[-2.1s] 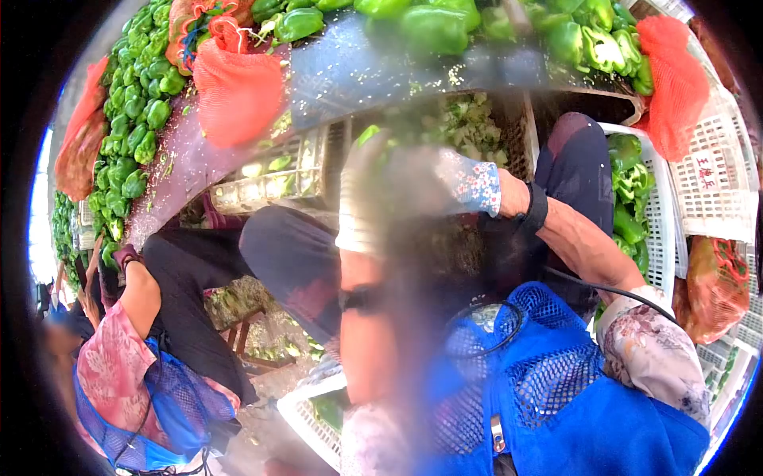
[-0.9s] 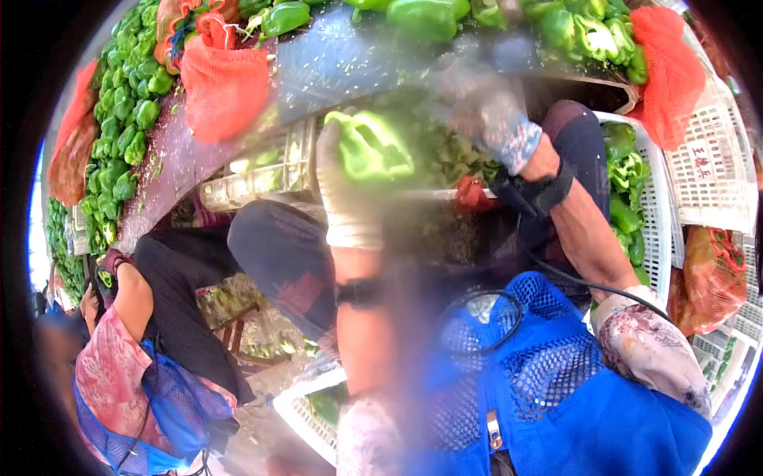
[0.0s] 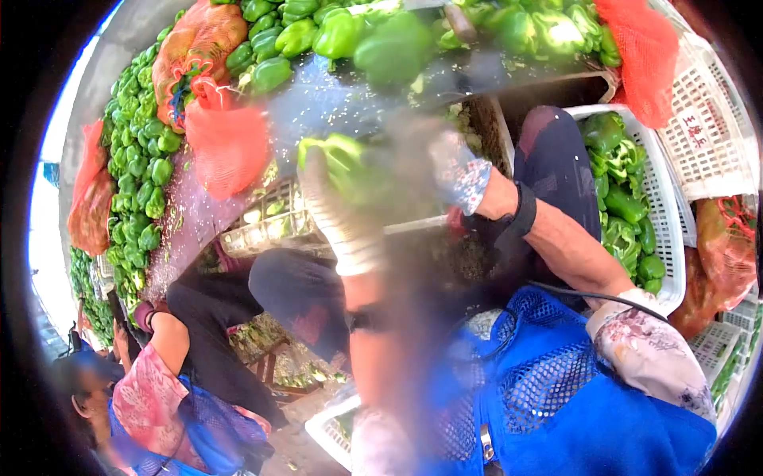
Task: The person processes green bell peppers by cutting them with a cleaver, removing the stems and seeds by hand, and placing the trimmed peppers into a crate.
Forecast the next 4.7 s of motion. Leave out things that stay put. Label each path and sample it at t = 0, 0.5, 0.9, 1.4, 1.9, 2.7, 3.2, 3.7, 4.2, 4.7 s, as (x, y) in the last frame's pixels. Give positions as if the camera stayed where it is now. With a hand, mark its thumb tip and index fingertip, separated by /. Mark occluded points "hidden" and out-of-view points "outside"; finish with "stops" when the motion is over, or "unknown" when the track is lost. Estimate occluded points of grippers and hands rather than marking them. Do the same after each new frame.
green pepper half: (341, 164) (315, 188) (628, 96) hidden hidden hidden hidden hidden hidden hidden
green pepper half: (389, 57) (389, 57) (396, 38) (347, 84) (339, 164) (358, 184) (378, 189) (385, 190) (373, 187) (391, 180)
left hand: (310, 154)/(327, 144) (266, 170)/(294, 156) (433, 32)/(381, 17) (332, 64)/(353, 49) (282, 185)/(322, 132) (301, 181)/(330, 150) (334, 174)/(362, 152) (335, 177)/(361, 154) (330, 178)/(351, 153) (354, 179)/(378, 150)
right hand: (382, 165)/(378, 149) (375, 161)/(373, 108) (625, 108)/(643, 81) (451, 78)/(442, 58) (375, 175)/(357, 154) (400, 149)/(393, 129) (387, 204)/(376, 193) (396, 170)/(392, 157) (393, 201)/(379, 184) (397, 207)/(381, 191)

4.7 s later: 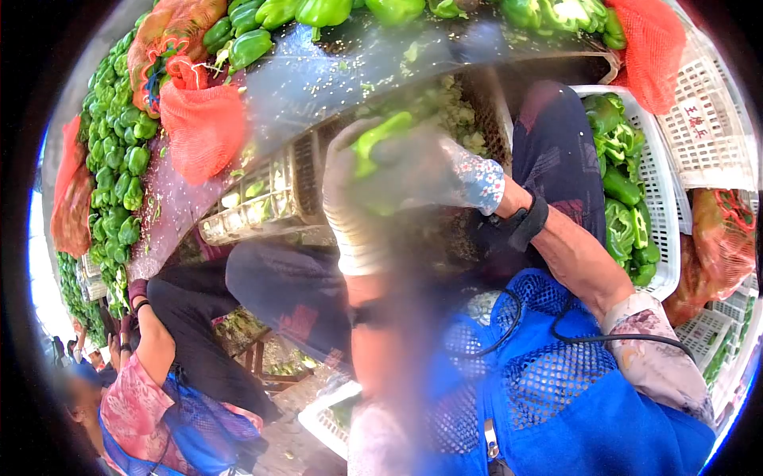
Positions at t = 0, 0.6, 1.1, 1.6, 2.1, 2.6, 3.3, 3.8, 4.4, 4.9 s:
green pepper half: (381, 155) (369, 154) (397, 144) (390, 158) (295, 203) hidden hidden hidden hidden hidden
green bell pepper: (395, 8) (395, 8) (395, 8) (395, 8) (395, 8) (395, 8) (345, 23) (341, 33) (342, 47) (348, 56)
large green bell pepper: (322, 10) (322, 10) (322, 10) (322, 10) (322, 10) (322, 10) (322, 10) (318, 1) (334, 6) (299, 28)
left hand: (344, 151)/(370, 118) (328, 148)/(344, 122) (441, 168)/(356, 92) (369, 152)/(370, 137) (301, 220)/(309, 200) (293, 196)/(312, 177) (294, 19)/(285, 18) outside outside/(302, 3) (296, 10)/(265, 24)
right hand: (391, 183)/(373, 166) (374, 145)/(378, 123) (398, 125)/(376, 122) (390, 131)/(390, 114) (355, 257)/(326, 226) (332, 95)/(322, 87) (355, 36)/outside (340, 45)/outside (358, 54)/(360, 20) outside

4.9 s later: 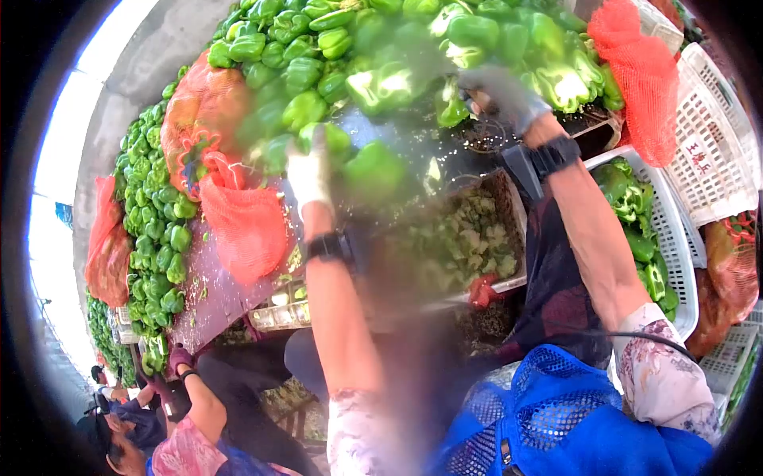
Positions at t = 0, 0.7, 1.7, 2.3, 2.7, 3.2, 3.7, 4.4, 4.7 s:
cleaver with wooden handle: (435, 62) (398, 164) (426, 81) stops
large green bell pepper: (327, 143) (323, 150) (317, 148) (394, 143) stops
green bell pepper: (304, 111) (304, 111) (304, 111) (302, 107) (302, 156) (316, 166) stops
green bell pepper: hidden hidden hidden hidden hidden hidden (307, 127) (295, 148) (296, 150)
left hand: (321, 128)/(294, 137) (371, 179)/(358, 172) (281, 163)/(283, 160) (309, 121)/(280, 106) (284, 108)/(282, 106) (292, 86)/(277, 82) (314, 97)/(307, 97) (280, 132)/(287, 130) (294, 139)/(286, 132)
right hand: (460, 91)/(458, 87) (445, 211)/(437, 197) (354, 212)/(338, 198) (378, 218)/(358, 205) (381, 214)/(362, 202) (377, 219)/(360, 200) (382, 210)/(359, 201) (346, 1)/outside (302, 75)/(298, 54)

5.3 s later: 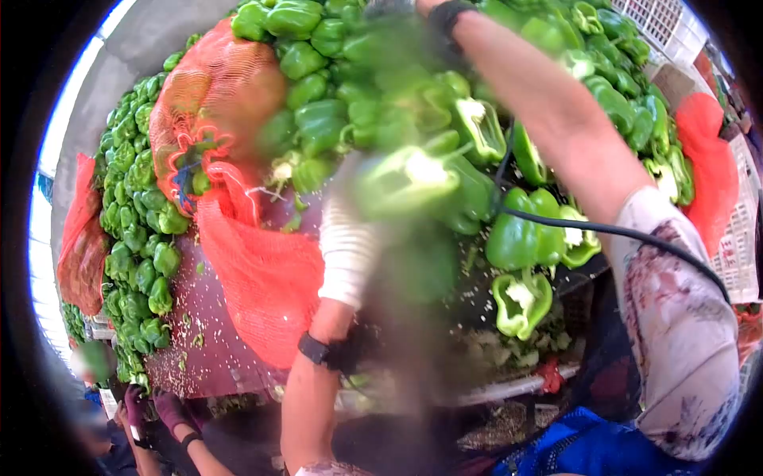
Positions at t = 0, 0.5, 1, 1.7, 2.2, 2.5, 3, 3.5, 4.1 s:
green pepper half with stem: (408, 181) (428, 193) (429, 217) stops
green bell pepper: hidden (310, 188) (265, 266) hidden hidden hidden hidden hidden hidden
green bell pepper with stem: hidden hidden hidden (236, 6) (232, 10) (247, 13) (280, 63) (271, 152) (271, 152)
left hand: (378, 177)/(380, 155) (391, 227)/(380, 189) (320, 175)/(309, 178) (314, 161)/(287, 157) (311, 154)/(289, 160) (311, 152)/(283, 150) (308, 156)/(279, 148) (313, 176)/(300, 192) (308, 154)/(297, 168)
right hand: (367, 9)/(369, 5) (410, 43)/(405, 42) (377, 65)/(368, 49) (267, 12)/outside (236, 8)/outside (261, 13)/(265, 3) (253, 30)/(273, 13) (261, 3)/outside (254, 14)/(259, 10)

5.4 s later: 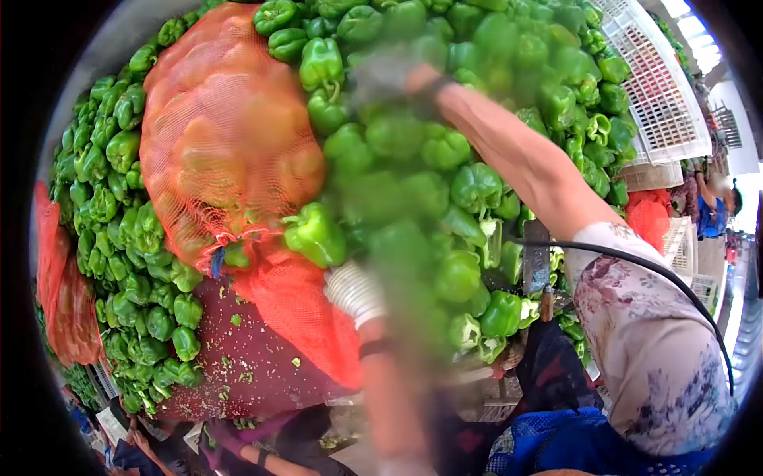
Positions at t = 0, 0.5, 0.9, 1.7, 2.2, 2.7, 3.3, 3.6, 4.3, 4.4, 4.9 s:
cleaver with wooden handle: (536, 262) (536, 262) (536, 262) (536, 262) (536, 262) (536, 262) (536, 262) (536, 261) (485, 326) (493, 327) (468, 376)
green bell pepper: hidden hidden hidden (314, 338) (314, 338) (254, 360) (329, 421) (449, 399) (414, 371) (422, 370) (434, 367)
left hand: (371, 264)/(345, 256) (366, 266)/(343, 253) (365, 267)/(342, 253) (367, 265)/(348, 254) (370, 304)/(367, 300) (271, 373)/(239, 383) (362, 446)/(342, 427) (482, 421)/(460, 409) (447, 385)/(411, 393) (457, 380)/(423, 392) (442, 403)/(427, 390)
right hand: (353, 108)/(366, 90) (403, 171)/(416, 162) (374, 129)/(364, 103) (446, 133)/(430, 86) (476, 177)/(472, 143) (473, 158)/(465, 134) (565, 292)/(568, 283) (546, 316)/(544, 307) (529, 356)/(529, 352) (535, 359)/(537, 353) (514, 401)/(519, 399)

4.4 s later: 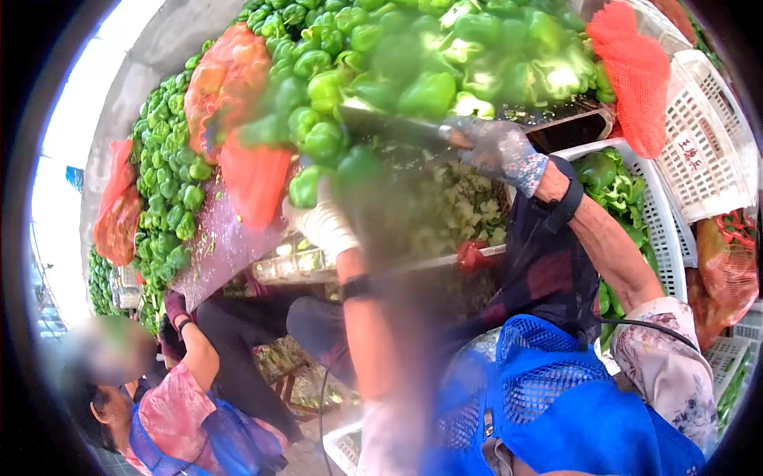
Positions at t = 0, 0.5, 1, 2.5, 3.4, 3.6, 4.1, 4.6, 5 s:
cleaver with wooden handle: (391, 129) (340, 170) (328, 186) (434, 97) (361, 156) (332, 171) (327, 197) (328, 199) (315, 157)
green bell pepper: (310, 187) (328, 188) (317, 190) (273, 164) (276, 178) stops
green bell pepper: hidden hidden hidden (325, 141) (319, 197) (322, 198) (327, 199) (324, 201) (311, 213)
left hand: (326, 177)/(288, 192) (301, 204)/(305, 206) (302, 200)/(299, 206) (281, 163)/(266, 169) (330, 208)/(295, 185) (347, 208)/(306, 188) (317, 216)/(308, 189) (343, 216)/(315, 197) (336, 228)/(313, 204)
right hand: (458, 151)/(443, 127) (414, 211)/(393, 175) (373, 226)/(356, 208) (477, 165)/(481, 122) (429, 227)/(415, 191) (402, 243)/(398, 217) (395, 240)/(390, 226) (386, 228)/(370, 213) (349, 174)/(341, 157)

